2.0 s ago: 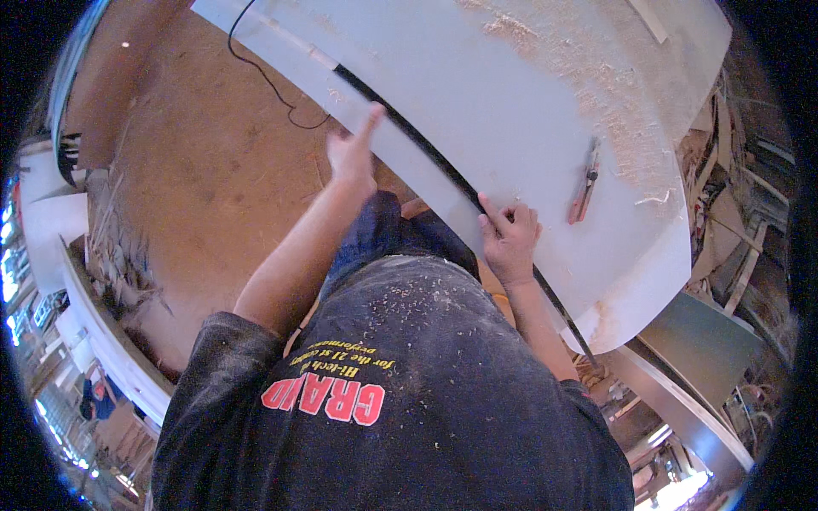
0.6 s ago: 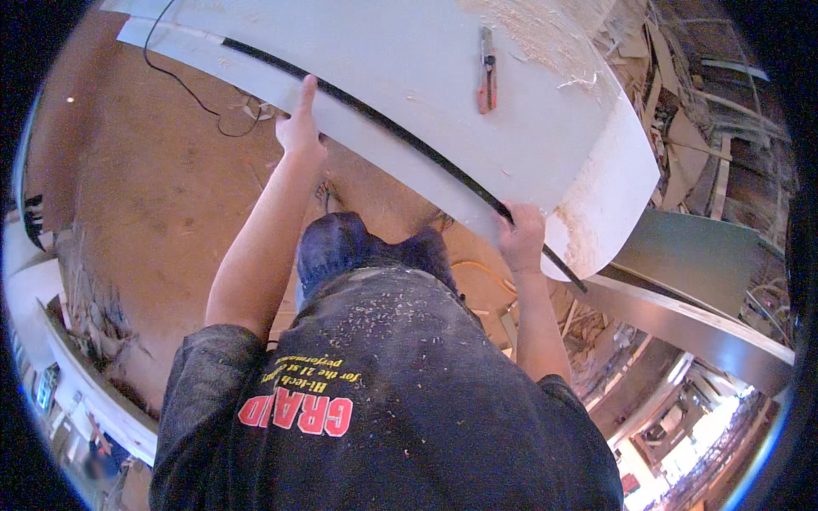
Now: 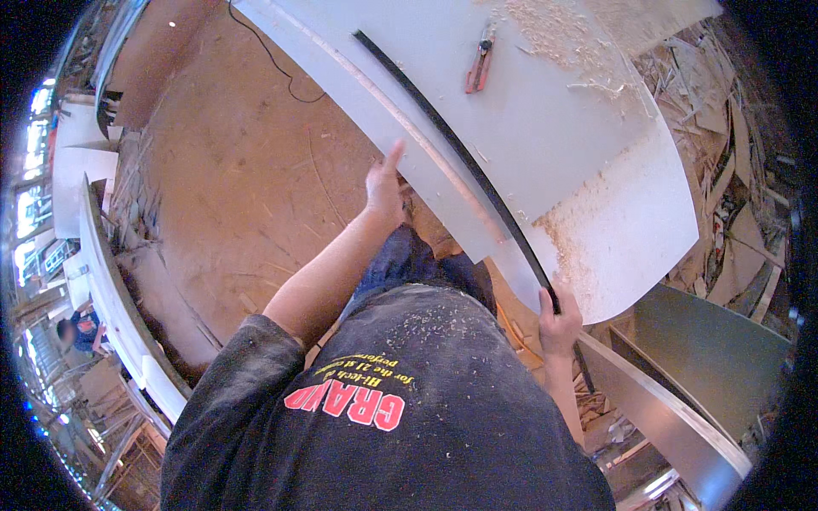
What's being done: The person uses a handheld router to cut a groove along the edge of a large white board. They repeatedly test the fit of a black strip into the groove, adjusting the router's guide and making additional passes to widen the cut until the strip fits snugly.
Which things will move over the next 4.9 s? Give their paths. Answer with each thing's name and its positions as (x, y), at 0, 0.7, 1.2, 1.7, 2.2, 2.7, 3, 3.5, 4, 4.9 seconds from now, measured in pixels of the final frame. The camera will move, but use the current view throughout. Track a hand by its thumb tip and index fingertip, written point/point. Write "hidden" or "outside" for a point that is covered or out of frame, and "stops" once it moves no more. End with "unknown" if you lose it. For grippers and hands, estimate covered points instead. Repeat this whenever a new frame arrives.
long black strip: (486, 185) (525, 282) (515, 269) (508, 256) (510, 246) (508, 244) (508, 244) (512, 246) (552, 100) (551, 102)
left hand: (395, 143)/(406, 153) (437, 155)/(425, 158) (440, 158)/(430, 160) (439, 156)/(428, 160) (448, 164)/(435, 168) (447, 159)/(435, 172) (448, 159)/(438, 171) (446, 166)/(438, 168) (373, 220)/(360, 219) (41, 238)/(30, 233)
right hand: (544, 292)/(553, 284) (580, 381)/(583, 383) (579, 383)/(580, 386) (561, 343)/(563, 345) (521, 268)/(530, 286) (521, 269)/(528, 286) (522, 271)/(529, 291) (525, 275)/(532, 295) (564, 140)/(581, 142) (449, 55)/(478, 41)

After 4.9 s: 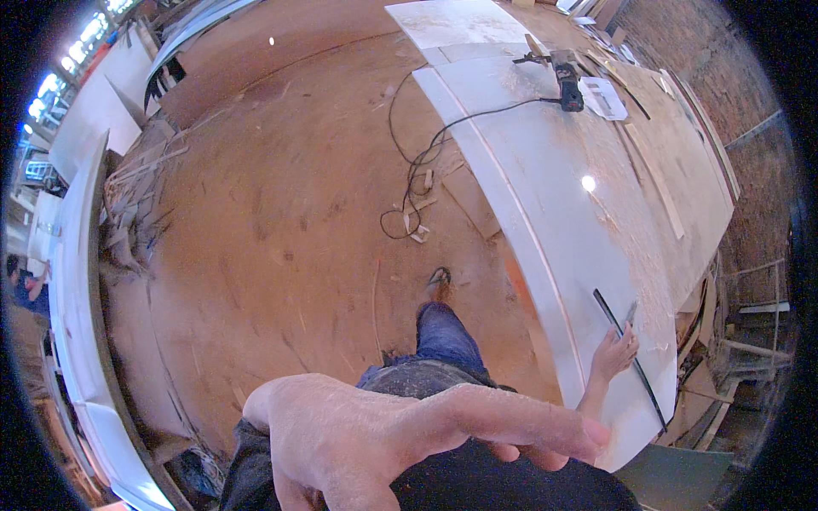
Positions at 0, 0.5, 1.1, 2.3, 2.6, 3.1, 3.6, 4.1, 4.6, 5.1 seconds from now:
long black strip: (631, 356) (637, 380) stops
handheld router with wooden guide: (567, 84) (567, 84) (565, 90) outside outside (335, 7) (324, 26) (330, 38) (330, 43) (323, 51)
left hand: outside (411, 86)/(406, 79) (408, 69)/(406, 75) (361, 23)/(394, 18) (363, 21)/(390, 10) (330, 34)/(347, 26) (332, 50)/(354, 35) (333, 59)/(357, 42) (336, 56)/(358, 42) (334, 59)/(350, 50)
right hand: (613, 330)/(629, 325) (579, 118)/(601, 117) (556, 112)/(575, 116) (340, 41)/(387, 32) (354, 33)/(384, 19) (381, 41)/(390, 49) (360, 56)/(355, 76) (348, 89)/(344, 96) (351, 97)/(353, 107) (329, 103)/(344, 112)

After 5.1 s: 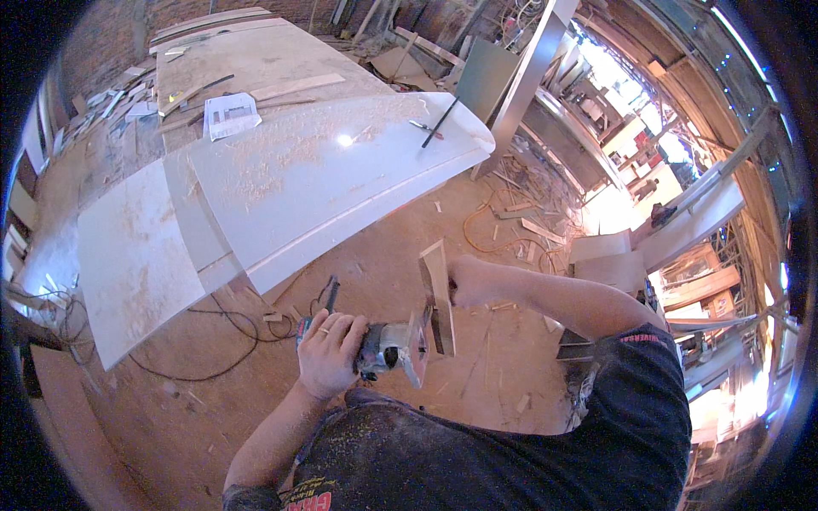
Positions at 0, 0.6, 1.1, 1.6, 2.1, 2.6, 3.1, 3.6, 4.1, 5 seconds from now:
handheld router with wooden guide: (383, 349) (372, 336) (348, 322) (337, 320) (342, 324) (336, 324) (335, 324) (334, 324) (337, 325) (336, 332)
left hand: (367, 346)/(365, 320) (376, 357)/(357, 314) (373, 356)/(351, 305) (367, 354)/(345, 303) (372, 358)/(349, 306) (370, 362)/(344, 308) (368, 363)/(337, 302) (366, 362)/(339, 306) (369, 363)/(342, 305) (368, 369)/(345, 316)
right hand: (450, 299)/(440, 293) (468, 286)/(458, 277) (465, 270)/(446, 255) (439, 250)/(435, 242) (460, 261)/(440, 239) (460, 282)/(435, 240) (459, 277)/(432, 240) (459, 279)/(432, 240) (461, 284)/(430, 240) (461, 286)/(432, 246)

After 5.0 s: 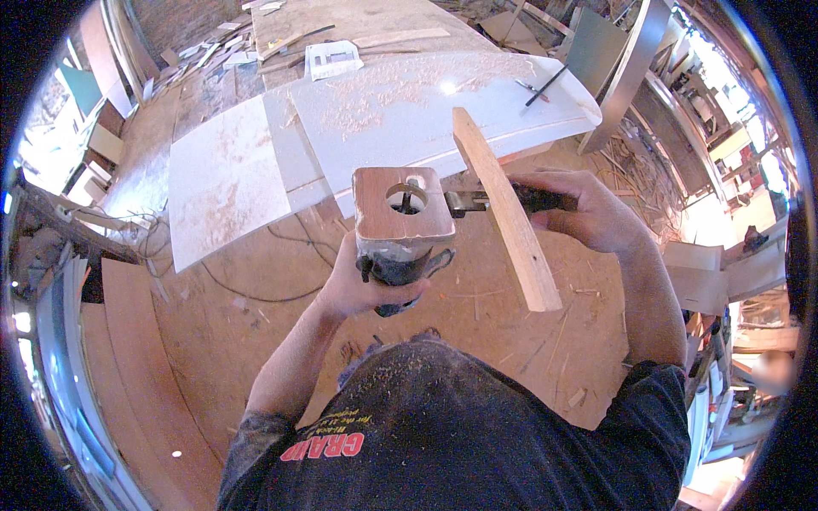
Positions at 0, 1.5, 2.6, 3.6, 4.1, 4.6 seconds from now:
handheld router with wooden guide: (400, 244) (393, 257) (403, 253) (417, 245) (410, 250) (403, 281)
left hand: (424, 291)/(415, 234) (416, 298)/(413, 259) (421, 299)/(419, 253) (436, 292)/(431, 249) (421, 301)/(422, 251) (405, 329)/(415, 270)
right hand: (535, 223)/(511, 176) (530, 224)/(529, 205) (535, 236)/(533, 218) (528, 217)/(529, 207) (526, 250)/(537, 224) (527, 302)/(534, 279)

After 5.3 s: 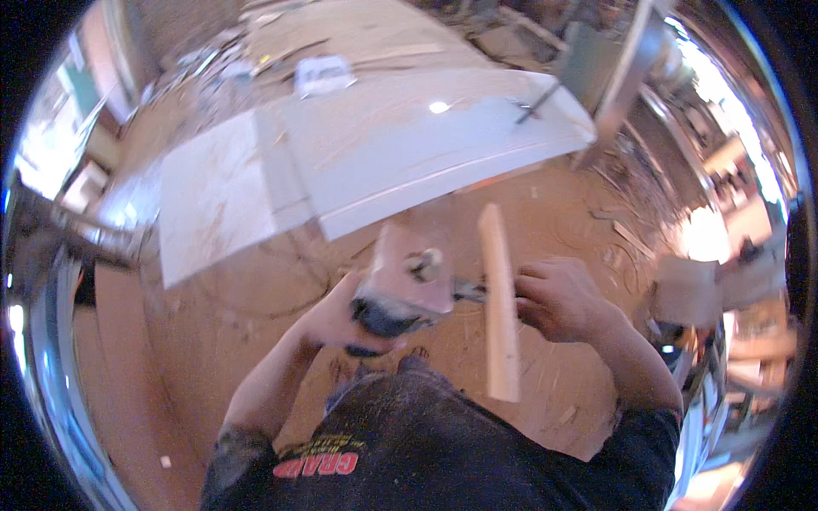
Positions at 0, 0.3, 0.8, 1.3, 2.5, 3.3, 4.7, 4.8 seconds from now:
handheld router with wooden guide: (396, 300) (413, 302) (405, 293) (410, 246) (427, 292) (391, 239) (364, 221) (363, 216)
left hand: (399, 347)/(410, 295) (412, 352)/(419, 289) (400, 336)/(396, 281) (437, 259)/(427, 257) (311, 236)/(345, 186) (370, 254)/(404, 196) (361, 145)/(370, 132) (355, 147)/(355, 129)
right hand: (510, 308)/(516, 295) (529, 301)/(520, 291) (524, 272)/(526, 261) (370, 358)/(375, 336) (384, 265)/(442, 265) (355, 236)/(394, 228) (335, 213)/(373, 202) (338, 208)/(373, 199)

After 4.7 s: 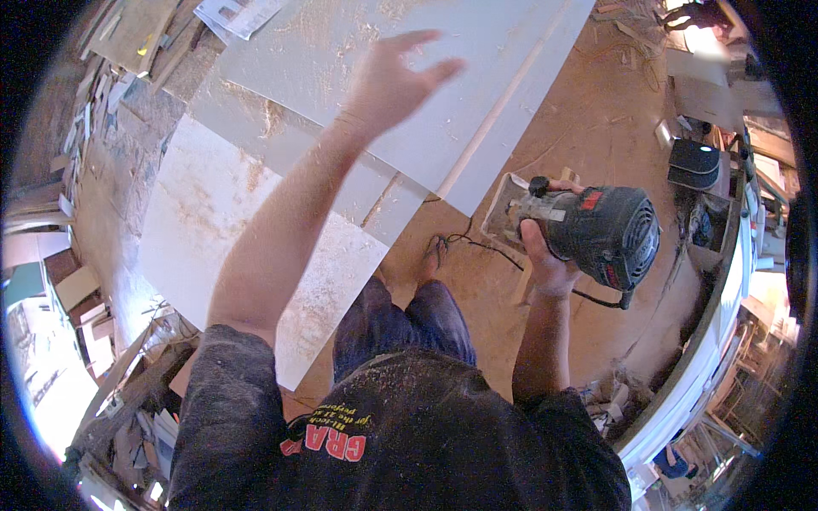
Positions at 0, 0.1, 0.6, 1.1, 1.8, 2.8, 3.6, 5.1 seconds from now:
handheld router with wooden guide: (582, 227) (568, 215) (510, 191) (506, 186) (499, 191) (504, 190) (519, 179) (547, 121)
left hand: (463, 77)/(445, 44) (407, 69)/(379, 41) (390, 78)/(367, 47) (390, 70)/(371, 45) (396, 65)/(379, 40) (396, 69)/(373, 48) (400, 89)/(376, 64) (401, 91)/(389, 70)
right hand: (518, 221)/(562, 182) (508, 204)/(551, 172) (461, 185)/(509, 156) (468, 180)/(508, 153) (457, 185)/(512, 157) (471, 186)/(508, 158) (486, 171)/(520, 150) (515, 106)/(540, 98)

